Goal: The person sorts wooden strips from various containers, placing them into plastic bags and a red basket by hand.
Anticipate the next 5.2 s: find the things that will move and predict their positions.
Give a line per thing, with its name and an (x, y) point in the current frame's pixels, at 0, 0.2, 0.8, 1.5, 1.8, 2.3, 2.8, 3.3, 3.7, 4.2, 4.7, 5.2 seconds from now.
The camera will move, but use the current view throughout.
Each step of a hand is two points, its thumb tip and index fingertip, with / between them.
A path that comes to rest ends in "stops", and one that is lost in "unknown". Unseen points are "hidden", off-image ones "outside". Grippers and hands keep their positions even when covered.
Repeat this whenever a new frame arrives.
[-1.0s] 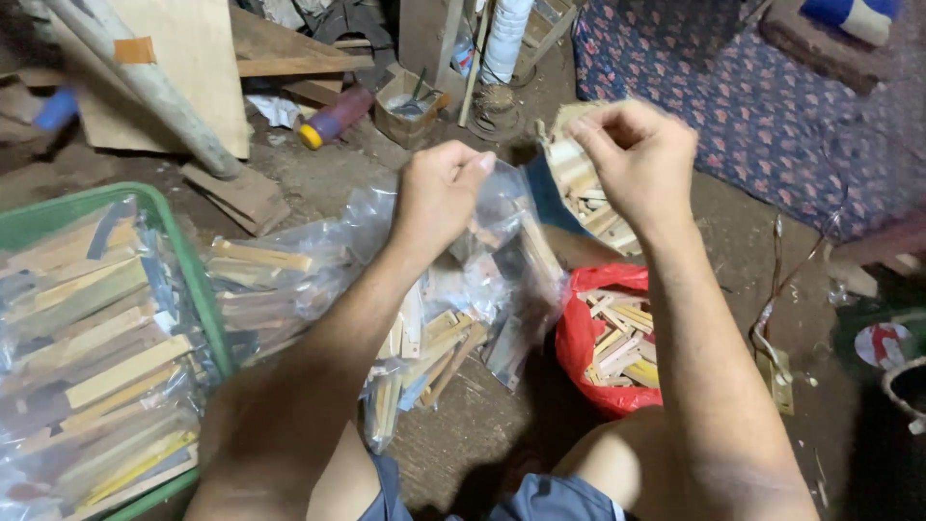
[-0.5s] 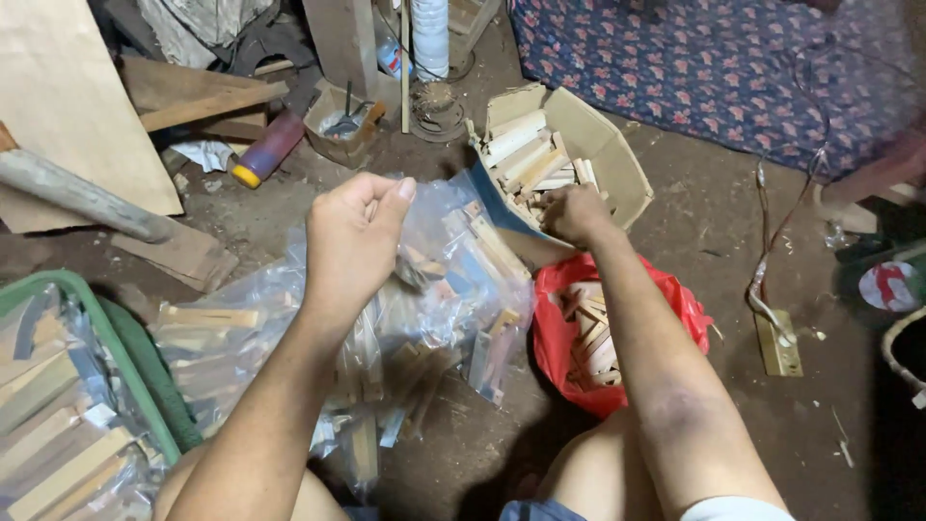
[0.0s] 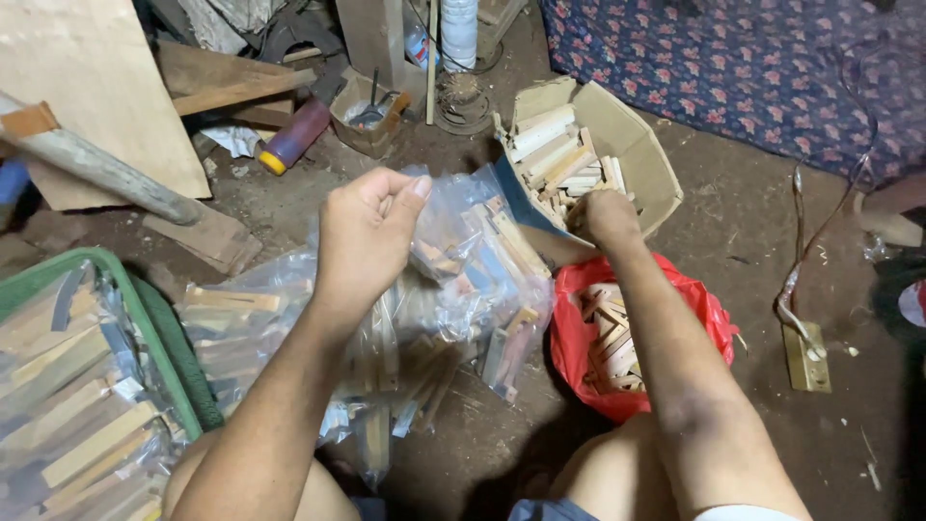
clear plastic bag of wooden strips: (437, 249) (435, 252) (428, 276) (442, 290) (466, 320) (452, 400) (434, 359) (393, 378) (366, 396) (364, 392) (371, 404) (424, 403)
left hand: (421, 189)/(430, 194) (424, 191)/(433, 194) (421, 199)/(425, 209) (422, 202)/(433, 203) (478, 347)/(446, 223) (459, 413)/(456, 380) (436, 374)/(432, 338) (292, 319)/(363, 287) (268, 279)/(324, 272) (283, 265)/(329, 261) (296, 291)/(336, 280) (406, 344)/(437, 341)
right hand: (580, 223)/(579, 221) (597, 213)/(594, 210) (516, 233)/(502, 206) (432, 287)/(454, 232) (511, 248)/(506, 264) (511, 409)/(508, 353) (473, 426)/(500, 298) (447, 349)/(450, 388) (420, 446)/(432, 442) (421, 473)/(415, 443) (418, 455)/(421, 427) (426, 386)/(446, 388)

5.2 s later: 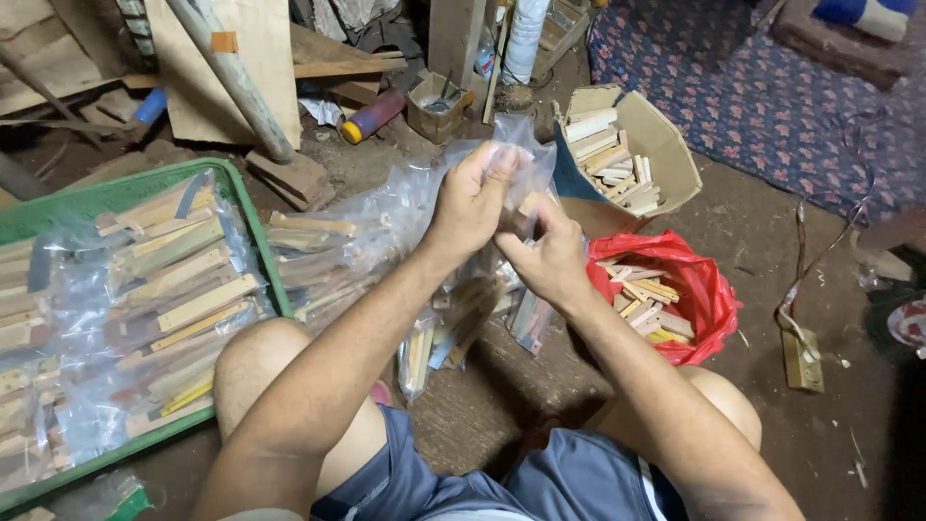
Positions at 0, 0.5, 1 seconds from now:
clear plastic bag of wooden strips: (503, 224) (501, 224) (555, 221)
left hand: (511, 153)/(524, 169) (508, 146)/(529, 166) (557, 284)/(544, 239)
right hand: (500, 227)/(517, 224) (521, 202)/(529, 171) (591, 148)/(585, 201)

